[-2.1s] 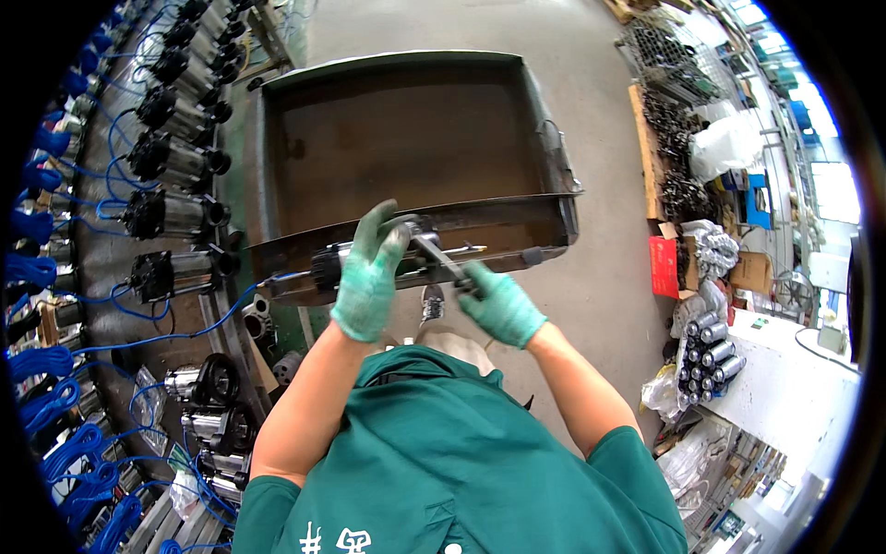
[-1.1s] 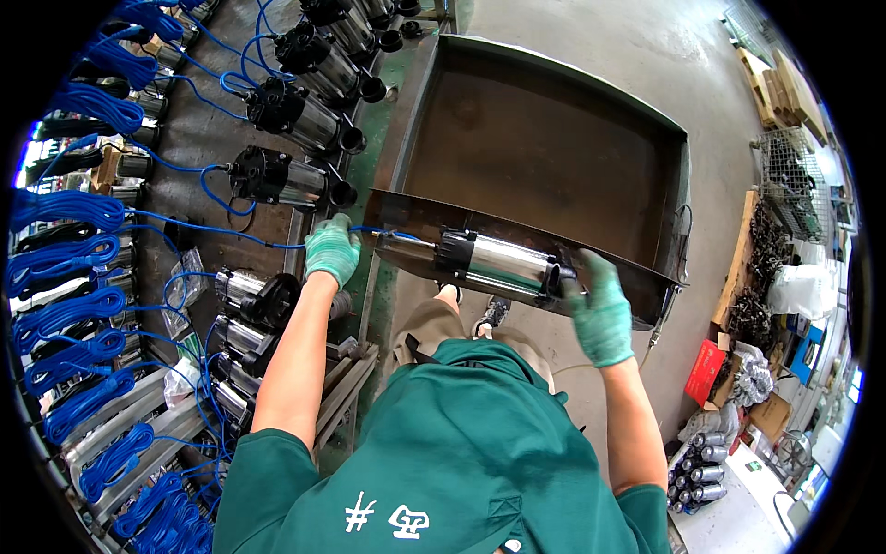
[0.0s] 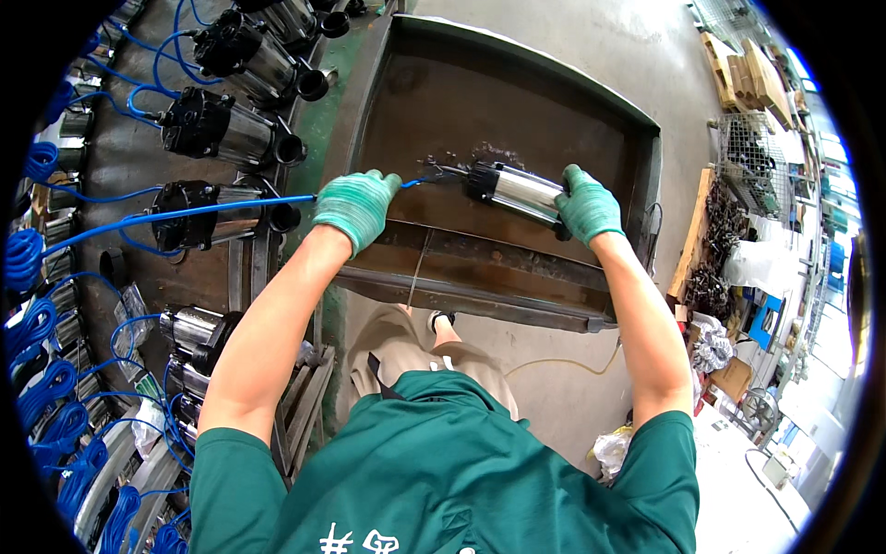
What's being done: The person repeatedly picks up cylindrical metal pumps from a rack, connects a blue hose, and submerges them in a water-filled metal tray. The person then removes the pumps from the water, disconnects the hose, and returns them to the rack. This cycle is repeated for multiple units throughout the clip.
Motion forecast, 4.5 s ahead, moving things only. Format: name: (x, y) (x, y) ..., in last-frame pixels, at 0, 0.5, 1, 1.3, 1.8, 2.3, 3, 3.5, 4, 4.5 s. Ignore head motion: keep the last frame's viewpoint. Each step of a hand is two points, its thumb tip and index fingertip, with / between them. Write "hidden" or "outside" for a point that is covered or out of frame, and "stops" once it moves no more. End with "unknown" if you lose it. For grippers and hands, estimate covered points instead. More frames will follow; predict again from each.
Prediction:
steel cylindrical pump with black ends and blue cable: (518, 193) (488, 181) (483, 177) (478, 173) (469, 173) stops
metal T-handle plug rod: (444, 169) (418, 154) (412, 154) stops
left hand: (375, 195)/(387, 184) (368, 187)/(363, 184) (366, 183)/(359, 182) (361, 181)/(355, 177) (354, 180)/(349, 178) stops
right hand: (564, 196)/(569, 182) (532, 181)/(538, 166) (565, 213)/(573, 205) (604, 231)/(608, 237) (598, 227)/(601, 239) unknown

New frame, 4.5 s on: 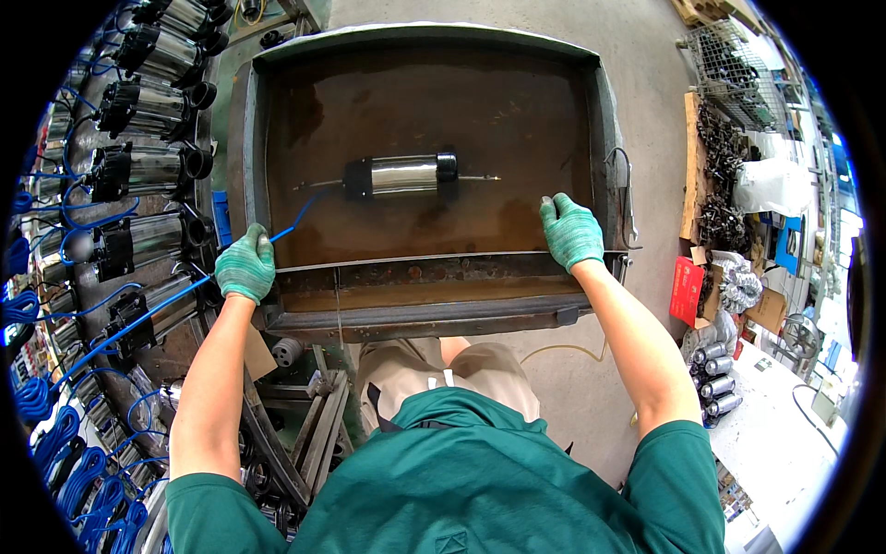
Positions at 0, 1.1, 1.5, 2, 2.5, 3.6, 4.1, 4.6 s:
steel cylindrical pump with black ends and blue cable: (401, 175) (402, 175) (402, 174) (401, 176) (401, 175) (384, 179) (396, 182) (364, 304)
metal T-handle plug rod: (318, 184) (319, 184) (319, 184) (320, 185) (318, 186) (313, 187) (306, 196) (233, 297)
left hand: (263, 237)/(262, 235) (264, 238)/(261, 235) (264, 237)/(261, 236) (265, 237)/(262, 236) (266, 237)/(264, 235) (279, 235)/(276, 239) (223, 219)/(237, 223) (109, 340)/(122, 331)

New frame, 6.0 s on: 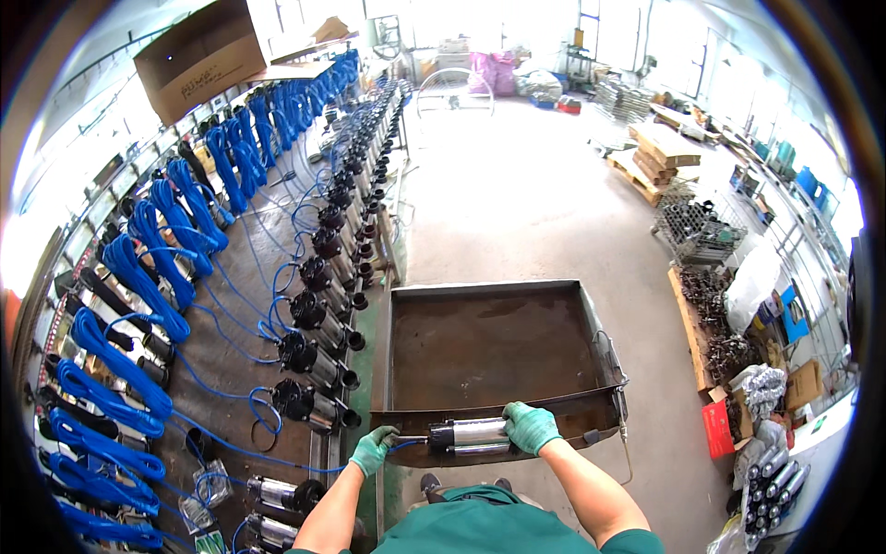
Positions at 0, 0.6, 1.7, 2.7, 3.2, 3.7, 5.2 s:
metal T-handle plug rod: (407, 439) (408, 440) (409, 439) (409, 440) (407, 440) (407, 440) (379, 425)
left hand: (396, 437)/(397, 431) (400, 428)/(401, 433) (392, 447)/(396, 435) (400, 432)/(403, 437) (395, 429)/(399, 437) (387, 430)/(390, 444) (440, 458)/(423, 434)

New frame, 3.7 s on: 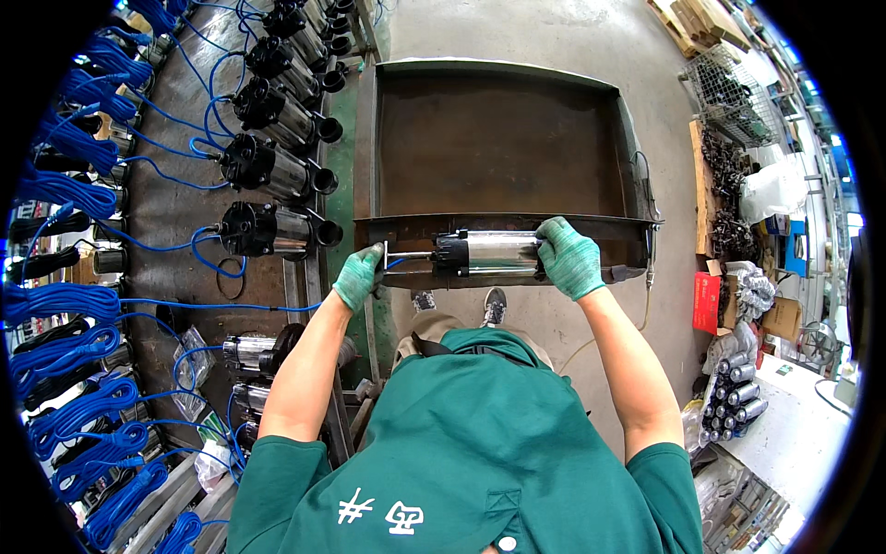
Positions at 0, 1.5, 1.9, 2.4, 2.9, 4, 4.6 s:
steel cylindrical pump with black ends and blue cable: (491, 253) (469, 247) (470, 245) (470, 245) (468, 245) (473, 246) (485, 249)
metal T-handle plug rod: (404, 255) (366, 239) stops
thin metal air valve tube: hidden (548, 254) (547, 255) (549, 255) (544, 252) (588, 237) hidden
left hand: (377, 242)/(381, 261) (445, 278)/(424, 246) (443, 278)/(422, 248) (443, 278)/(422, 248) (441, 277)/(420, 248) (448, 277)/(427, 245) (339, 297)/(346, 297)
right hand: (544, 243)/(542, 234) (554, 266)/(555, 263) (550, 256)/(555, 272) (561, 258)/(550, 249) (551, 266)/(553, 264) (598, 257)/(595, 254) (629, 250)/(639, 245)

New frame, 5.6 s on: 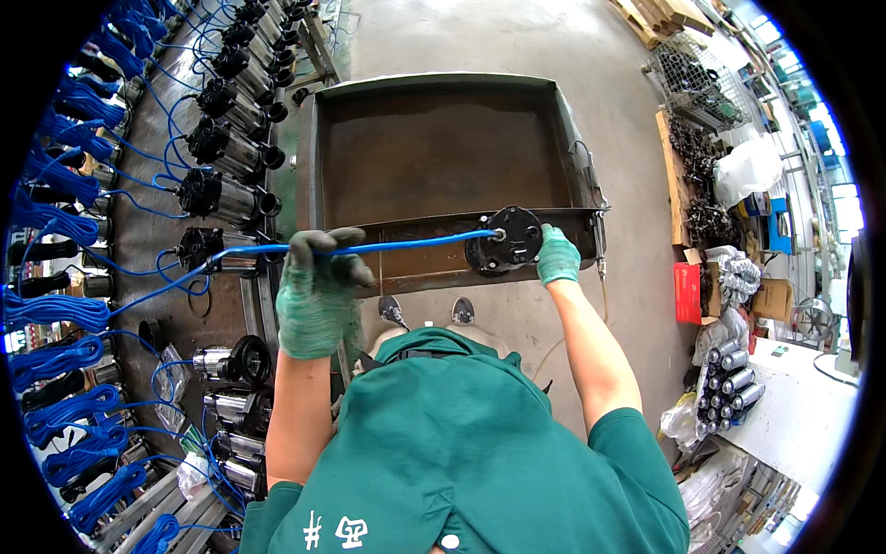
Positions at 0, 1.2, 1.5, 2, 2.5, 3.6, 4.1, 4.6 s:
steel cylindrical pump with black ends and blue cable: (507, 241) (513, 243) (463, 244) (431, 254) (504, 244) (270, 303) (213, 320) (222, 311)
left hand: (287, 248)/(327, 244) (312, 253)/(352, 267) (229, 266)/(254, 270) (217, 276)/(245, 282) (293, 235)/(333, 251) (127, 354)/(148, 342) (128, 333)/(138, 324) (187, 322)/(195, 322)
right hand: (538, 241)/(543, 231) (541, 248)/(543, 234) (528, 234)/(540, 233) (494, 229)/(507, 224) (531, 241)/(535, 240) (351, 269)/(346, 254) (235, 303)/(245, 296) (275, 289)/(283, 286)

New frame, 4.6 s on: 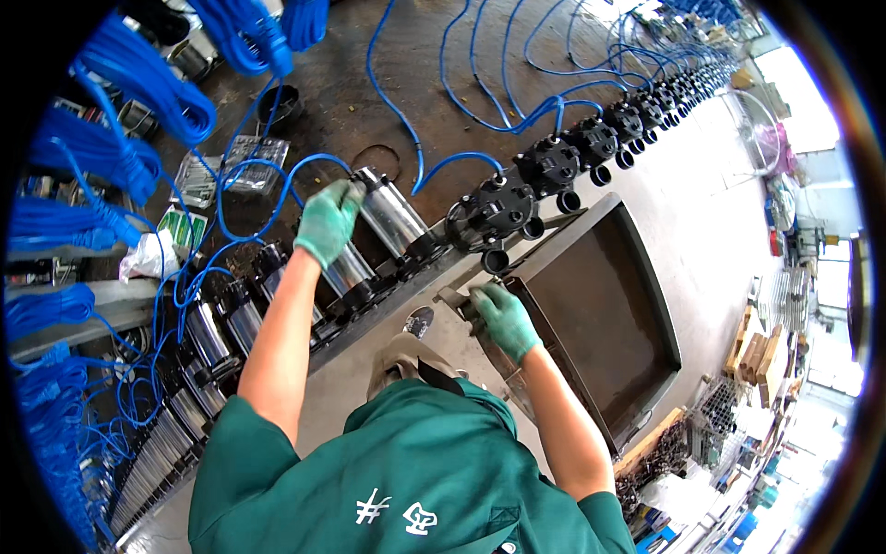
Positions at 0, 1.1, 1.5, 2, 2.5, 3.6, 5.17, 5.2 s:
steel cylindrical pump with black ends and blue cable: (493, 216) (556, 351) (552, 393) (550, 387) (538, 373) stops
left hand: (363, 187)/(359, 190) (594, 307)/(569, 339) (518, 328)/(513, 337) (503, 328)/(493, 327) (517, 361)/(514, 333) stops
right hand: (475, 295)/(470, 290) (550, 375)/(559, 355) (575, 426)/(586, 416) (575, 416)/(589, 405) (568, 467)/(571, 474) (562, 427)/(564, 420) (571, 409)/(561, 409) (571, 410)/(562, 409)

